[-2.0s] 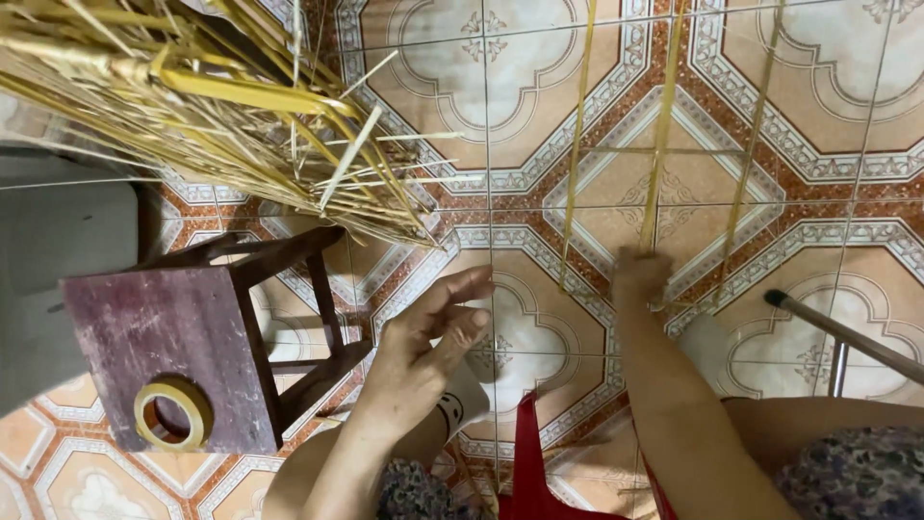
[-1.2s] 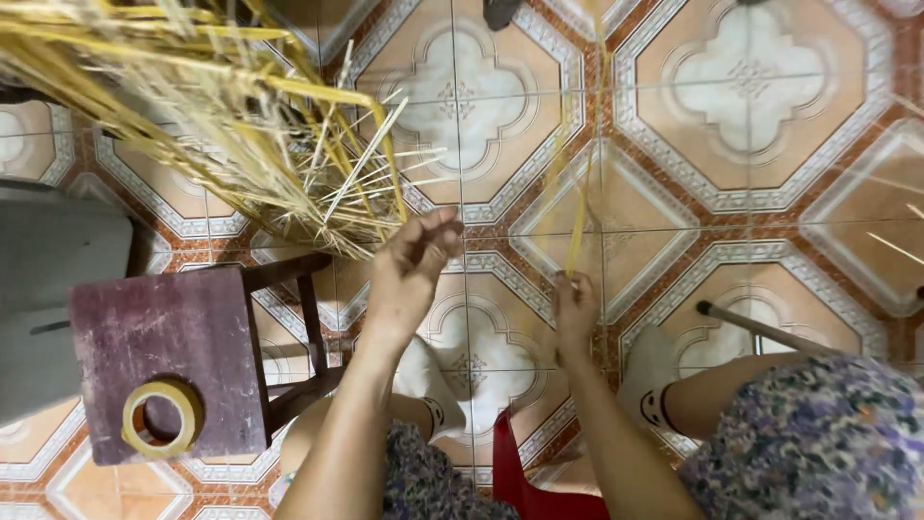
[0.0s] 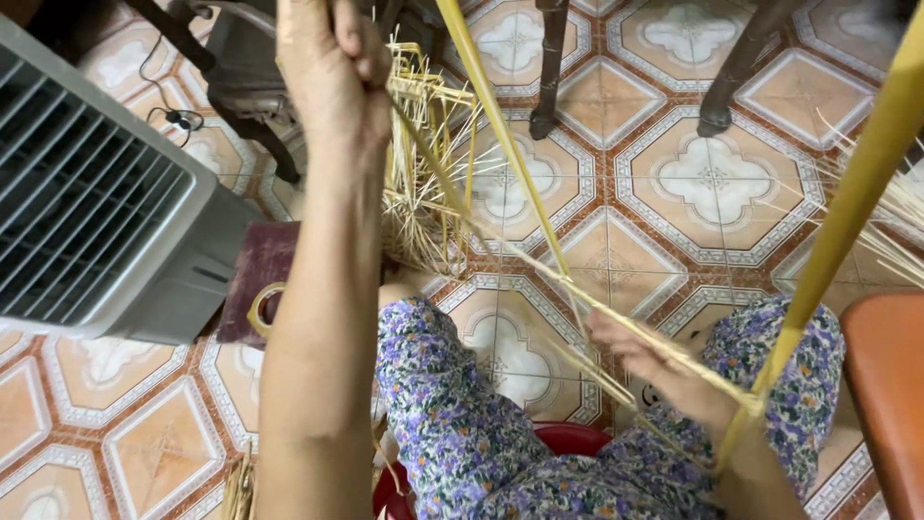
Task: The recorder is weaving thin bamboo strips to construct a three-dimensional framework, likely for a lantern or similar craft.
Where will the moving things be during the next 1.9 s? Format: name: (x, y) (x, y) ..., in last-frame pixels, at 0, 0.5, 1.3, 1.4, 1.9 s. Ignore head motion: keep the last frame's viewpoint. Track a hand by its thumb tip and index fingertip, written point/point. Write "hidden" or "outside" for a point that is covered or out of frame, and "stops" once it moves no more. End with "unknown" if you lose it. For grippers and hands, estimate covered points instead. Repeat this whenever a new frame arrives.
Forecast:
yellow bamboo frame: (570, 286) (539, 286) (510, 282) (509, 284) (518, 279)
left hand: outside (608, 48)/(634, 77) (462, 288)/(469, 277) stops
right hand: (625, 361)/(607, 321) (604, 282)/(721, 212) (553, 279)/(563, 274) (552, 281)/(563, 276) (559, 279)/(564, 266)

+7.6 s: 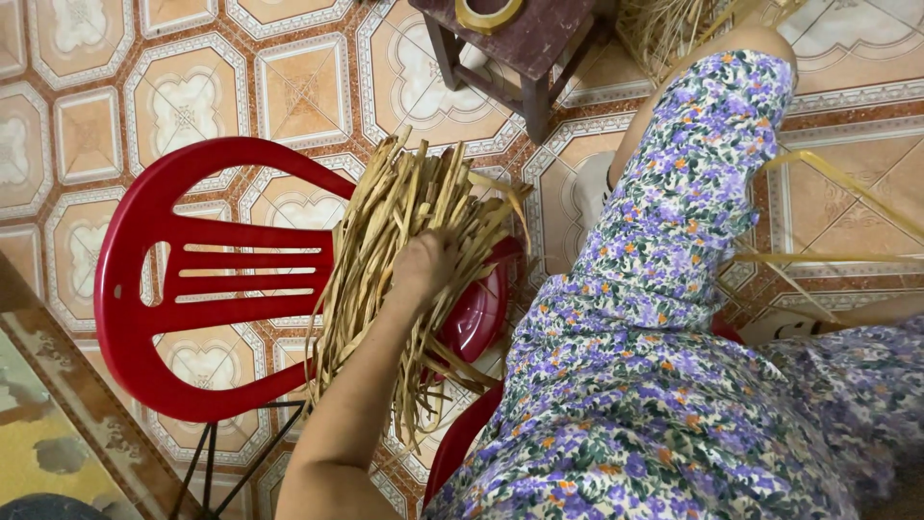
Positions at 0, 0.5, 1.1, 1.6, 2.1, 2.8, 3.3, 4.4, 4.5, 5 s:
yellow bamboo frame: (823, 238) (823, 238) (823, 238) (897, 305) (923, 331) stops
tan dried fiber strip: hidden (409, 228) (320, 128) (799, 237) (918, 427) outside outside outside outside outside
left hand: (451, 248)/(443, 246) (433, 203)/(432, 206) (121, 17)/(169, 13) (898, 129)/outside outside outside outside outside outside outside

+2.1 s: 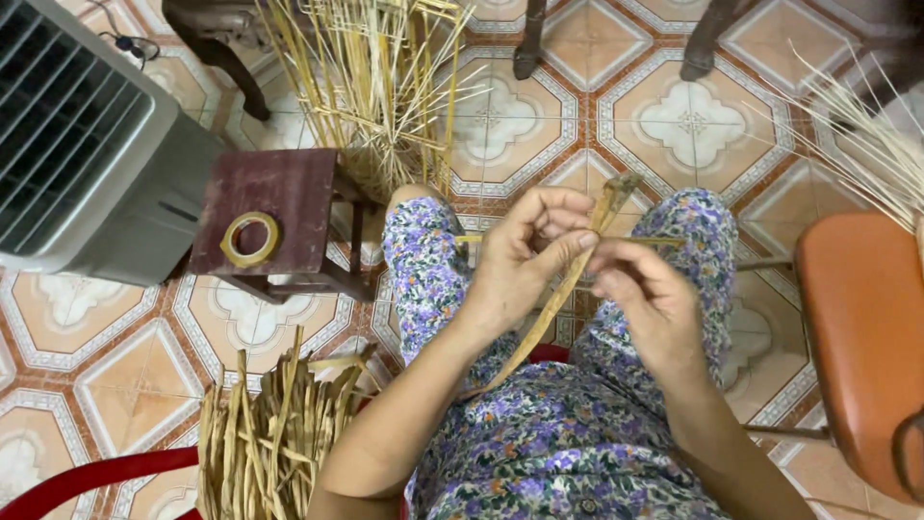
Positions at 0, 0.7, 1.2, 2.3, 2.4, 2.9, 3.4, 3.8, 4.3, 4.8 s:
black scissors: (910, 441) outside (923, 451) (868, 377) (859, 389) (739, 370) (908, 403) (880, 422) (917, 385) (917, 385)
tan dried fiber strip: (560, 293) (627, 243) (634, 313) (656, 288) (613, 227) (660, 205) (803, 279) (712, 279) (745, 305) (687, 304)
left hand: (591, 236)/(589, 207) (548, 163)/(557, 171) (639, 253)/(653, 238) (627, 177)/(639, 176) (559, 129)/(575, 131) (578, 109)/(600, 93) (682, 191)/(697, 197) (690, 215)/(705, 218) (730, 277)/(738, 267) (666, 269)/(658, 258)
right hand: (603, 273)/(592, 250) outside (911, 484)/outside (837, 400)/(841, 370) (837, 430)/(845, 376) (739, 382)/(697, 367) (882, 407)/(883, 379) (862, 413)/(858, 407) (864, 373)/(885, 353) (687, 264)/(688, 250)

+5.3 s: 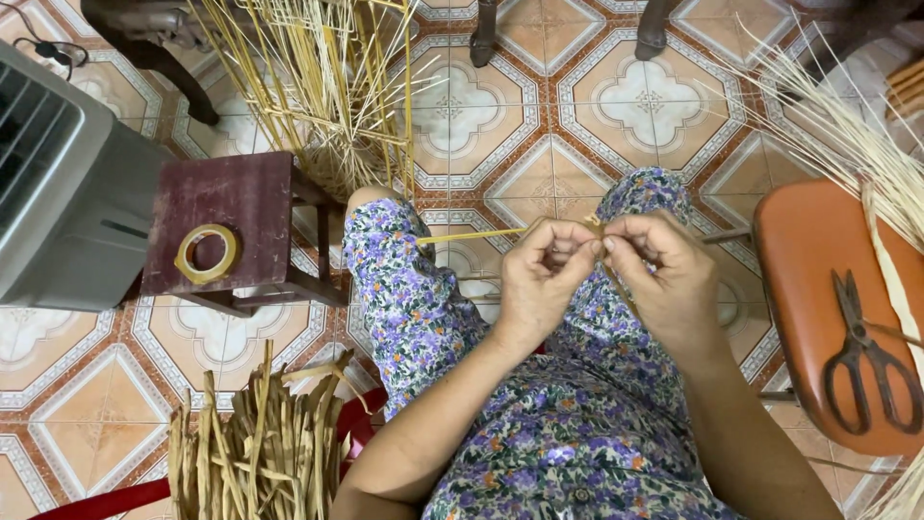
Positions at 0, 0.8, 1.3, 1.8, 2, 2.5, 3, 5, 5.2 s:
tan dried fiber strip: (616, 282) (613, 296) (644, 203) (674, 229) (620, 276) (768, 258) (873, 266) outside hidden
pale flat fiber strip: (891, 282) (891, 282) (891, 282) (891, 282) (891, 282) (891, 282) (891, 282) hidden (588, 283)
left hand: (595, 245)/(591, 238) (590, 243)/(594, 232) (501, 202)/(508, 203) (320, 174)/(337, 181) (528, 204)/(535, 214) (713, 236)/(727, 218) (653, 267)/(665, 249) (510, 255)/(516, 235) (528, 305)/(523, 260)
right hand: (612, 238)/(610, 231) (610, 242)/(610, 225) (789, 185)/(775, 186) outside outside (763, 287)/(742, 271) (904, 281)/(909, 282) (893, 263)/(891, 209) (640, 299)/(623, 263)

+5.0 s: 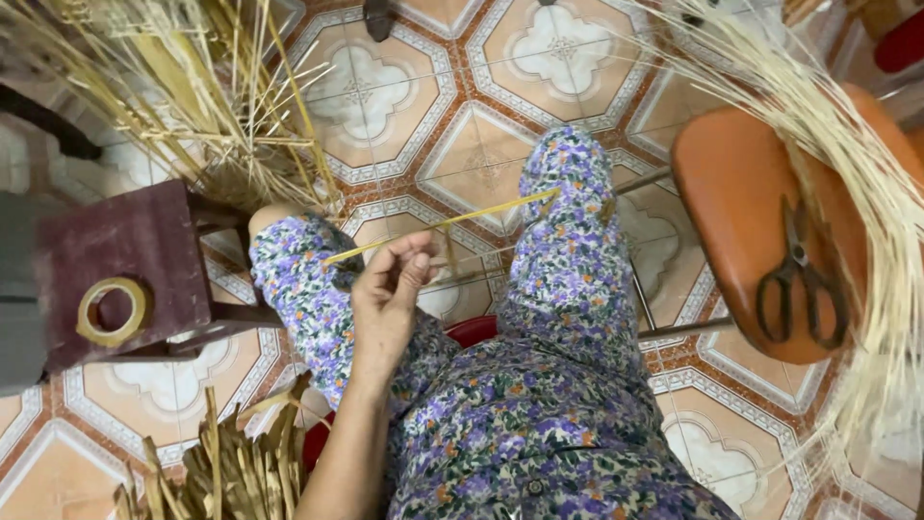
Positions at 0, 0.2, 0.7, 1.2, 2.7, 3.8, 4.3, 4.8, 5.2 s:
yellow bamboo frame: (445, 234) (445, 234) (445, 234) (445, 234) (431, 249) (455, 244) (457, 239) (461, 244) (445, 241)
pale flat fiber strip: hidden (550, 267) (541, 288) (534, 269) (444, 229) (418, 297) (325, 83) (359, 200) (353, 217)
left hand: (429, 261)/(432, 239) (450, 314)/(437, 267) (394, 296)/(397, 277) (329, 275)/(307, 237) (334, 271)/(316, 256) (347, 268)/(357, 246) (354, 248)/(366, 261) (359, 233)/(371, 255) (348, 232)/(367, 244)
right hand: (770, 215)/(758, 163) (555, 288)/(530, 255) (455, 291)/(450, 291) (417, 254)/(413, 252) (347, 196)/(335, 207) (383, 284)/(384, 291) outside (906, 256)/(908, 254) (867, 269)/(872, 264)

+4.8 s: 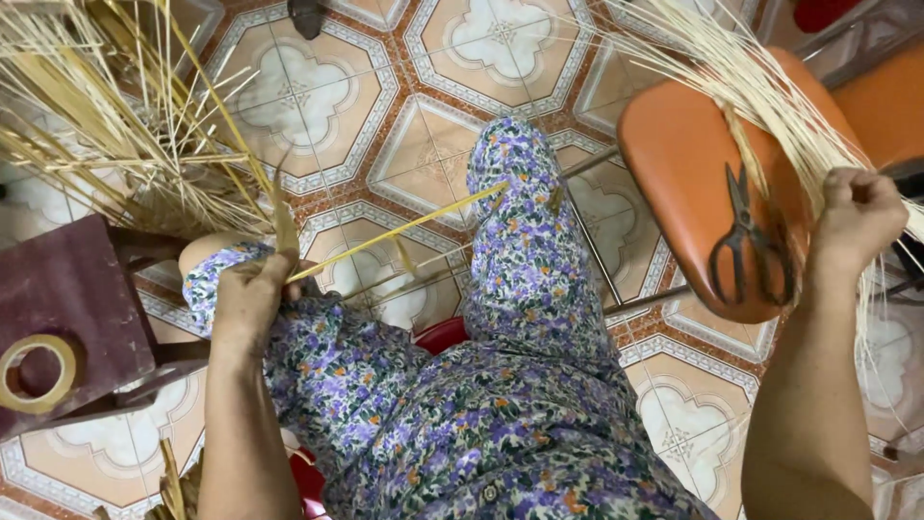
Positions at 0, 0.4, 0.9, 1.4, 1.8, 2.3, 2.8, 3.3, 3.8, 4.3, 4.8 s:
yellow bamboo frame: (400, 246) (383, 246) (381, 246) (376, 252) (376, 252) (376, 252) (396, 241) stops
pale flat fiber strip: (283, 217) (282, 237) (258, 249) (227, 245) (233, 261) (168, 252) (211, 231) (226, 108) (284, 222) (337, 255) (343, 285)
thin white bamboo strand: hidden hidden hidden (856, 169) (548, 97) (323, 157) (361, 234) (420, 235) (409, 243) (411, 239) (380, 251)
left hand: (287, 255)/(306, 276) (274, 257)/(299, 264) (257, 249)/(280, 251) (247, 257)/(250, 244) (243, 264)/(249, 253) (193, 265)/(192, 244) (244, 258)/(237, 228) (316, 215)/(307, 194) (283, 295)/(264, 289) (297, 285)/(287, 274) (299, 290)/(297, 270)
right hand: (822, 179)/(823, 177) (790, 196)/(794, 191) unknown

